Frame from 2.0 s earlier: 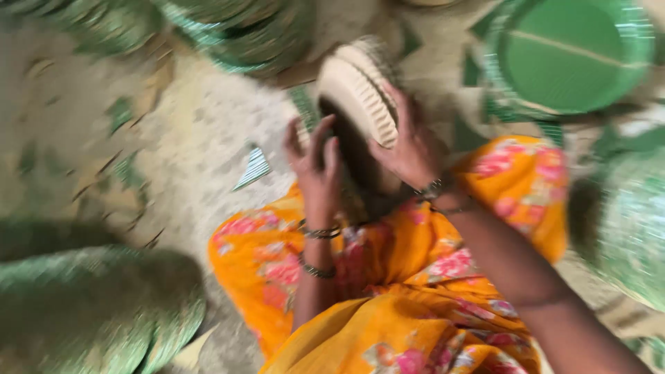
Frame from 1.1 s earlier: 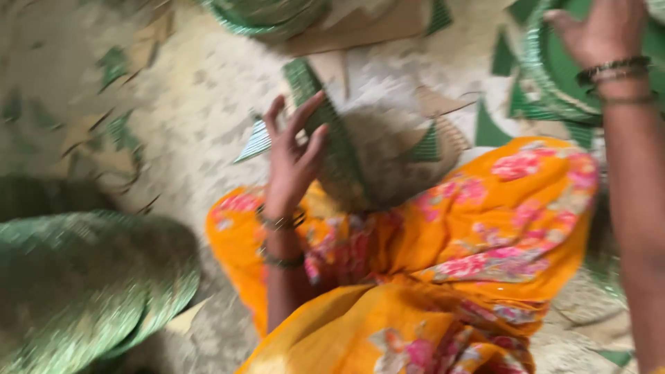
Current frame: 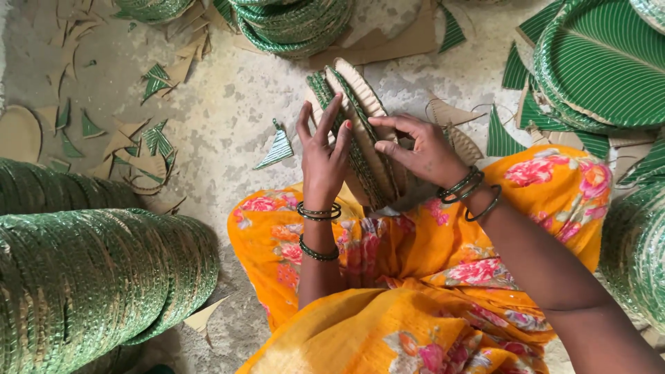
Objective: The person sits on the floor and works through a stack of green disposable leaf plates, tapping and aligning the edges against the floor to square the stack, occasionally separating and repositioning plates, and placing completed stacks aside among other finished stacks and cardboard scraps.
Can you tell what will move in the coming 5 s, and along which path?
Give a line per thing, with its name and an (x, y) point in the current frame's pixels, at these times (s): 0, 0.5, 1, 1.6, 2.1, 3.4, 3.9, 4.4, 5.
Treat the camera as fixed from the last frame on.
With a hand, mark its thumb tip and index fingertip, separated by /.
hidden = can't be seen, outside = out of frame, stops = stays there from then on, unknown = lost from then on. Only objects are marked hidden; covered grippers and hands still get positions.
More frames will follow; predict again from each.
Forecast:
right hand: (380, 147)/(373, 122) (373, 153)/(376, 111) (386, 139)/(370, 123) (375, 145)/(366, 121) (398, 122)/(381, 102) (368, 150)/(359, 128) (364, 156)/(358, 131) (379, 142)/(364, 123) (365, 154)/(364, 138)

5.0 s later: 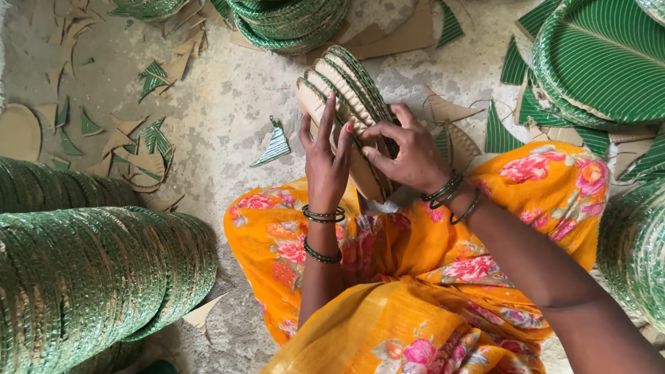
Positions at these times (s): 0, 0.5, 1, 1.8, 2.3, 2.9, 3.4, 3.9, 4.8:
small stack of green leaf-print plates: (351, 121) (353, 118) (373, 91) hidden hidden outside stops
thick stack of green leaf-print plates: hidden hidden outside outside outside outside (353, 138) stops
left hand: (350, 127)/(330, 96) (349, 131)/(322, 100) (333, 139)/(325, 119) (360, 136)/(345, 126) (242, 4)/(272, 3) (221, 25)/(175, 18) (360, 131)/(311, 88) (385, 134)/(373, 95) (375, 131)/(356, 98)
right hand: (368, 150)/(367, 134) (380, 141)/(369, 127) (405, 129)/(430, 71) outside unknown

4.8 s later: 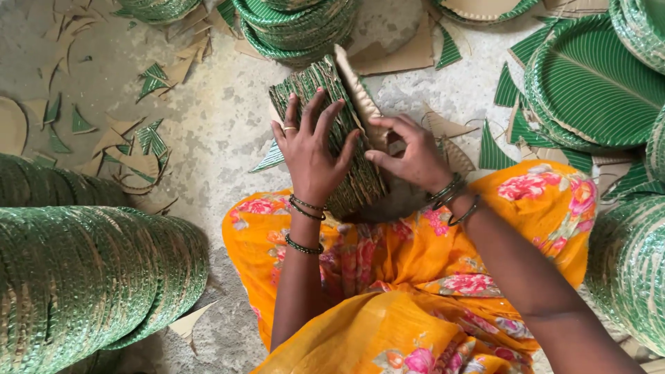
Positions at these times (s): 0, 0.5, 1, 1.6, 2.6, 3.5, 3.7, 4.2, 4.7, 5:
small stack of green leaf-print plates: (362, 96) (377, 112) (367, 113) (390, 103) (377, 107) (362, 106) (366, 106) (359, 105) (365, 104) (365, 100)
left hand: (356, 134)/(339, 101) (351, 134)/(344, 105) (357, 134)/(340, 104) (351, 133)/(337, 104) (348, 129)/(340, 99) (344, 127)/(337, 96) (344, 127)/(335, 96) (345, 128)/(335, 96) (340, 127)/(331, 101) (339, 127)/(328, 102)
right hand: (379, 144)/(376, 120) (392, 137)/(385, 121) (376, 151)/(375, 129) (422, 112)/(417, 92) (395, 133)/(384, 107) (369, 155)/(367, 119) (385, 139)/(371, 112) (372, 148)/(361, 123) (378, 150)/(371, 120) (367, 170)/(369, 113)

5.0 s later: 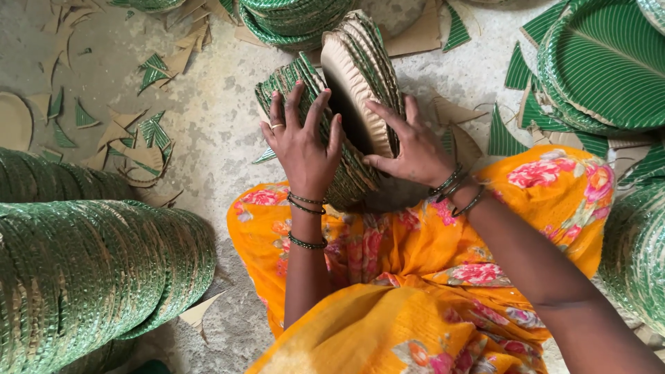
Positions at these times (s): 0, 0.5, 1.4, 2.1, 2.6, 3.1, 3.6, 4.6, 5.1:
small stack of green leaf-print plates: (364, 89) (367, 88) (359, 90) (387, 65) (516, 33) (538, 52) stops
left hand: (337, 118)/(326, 92) (336, 118)/(321, 98) (349, 121)/(321, 83) (348, 118)/(328, 87) (339, 125)/(327, 88) (357, 114)/(339, 81) (347, 115)/(333, 81) (340, 116)/(323, 82) (343, 114)/(322, 85)
right hand: (368, 162)/(369, 102) (389, 140)/(371, 118) (366, 154)/(363, 123) (386, 120)/(420, 52) (567, 65)/(557, 67) (433, 131)/(426, 97) (382, 136)/(381, 117) (379, 140)/(378, 114) (385, 137)/(375, 108)

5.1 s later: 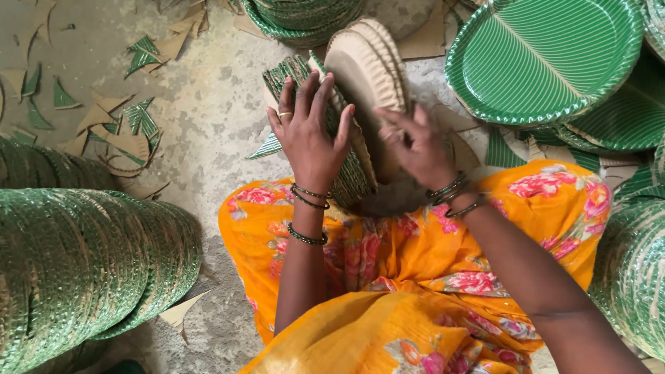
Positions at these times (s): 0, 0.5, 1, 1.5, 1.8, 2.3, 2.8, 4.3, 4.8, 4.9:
thick stack of green leaf-print plates: (320, 129) (324, 130) (322, 129) (320, 129) (320, 130) (319, 133) (321, 133) (314, 128) (339, 117) (341, 109)
small stack of green leaf-print plates: (368, 93) (367, 98) (360, 94) (367, 95) (355, 98) (352, 99) (352, 97) (358, 87) hidden hidden
left hand: (349, 108)/(330, 77) (338, 120)/(328, 71) (341, 113)/(328, 73) (331, 120)/(326, 75) (337, 123)/(330, 76) (341, 126)/(329, 76) (346, 136)/(334, 75) (344, 115)/(333, 77) (338, 125)/(347, 78) (335, 122)/(346, 72)
right hand: (388, 135)/(380, 104) (385, 137)/(380, 106) (366, 158)/(371, 111) (390, 129)/(382, 107) (370, 143)/(368, 111) (369, 146)/(365, 116) (365, 159)/(362, 119) (378, 123)/(415, 87) unknown

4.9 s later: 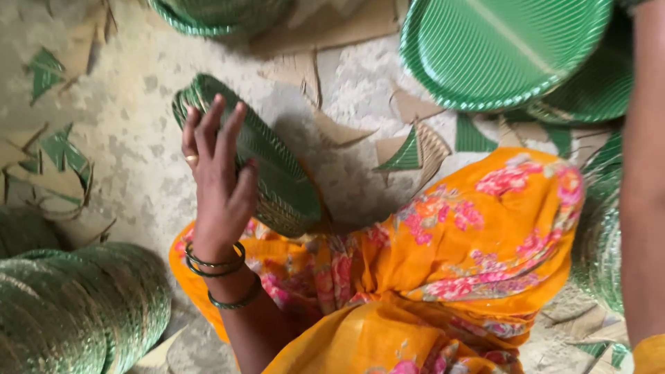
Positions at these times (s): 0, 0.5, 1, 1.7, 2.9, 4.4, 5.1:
thick stack of green leaf-print plates: (251, 156) (253, 175) (255, 172) (258, 169) (254, 169) (259, 160) (250, 163)
left hand: (249, 172)/(245, 114) (273, 154)/(256, 114) (253, 164)/(235, 112) (259, 181)/(231, 125) (249, 173)/(212, 123) (257, 164)/(213, 117) (257, 172)/(226, 111)

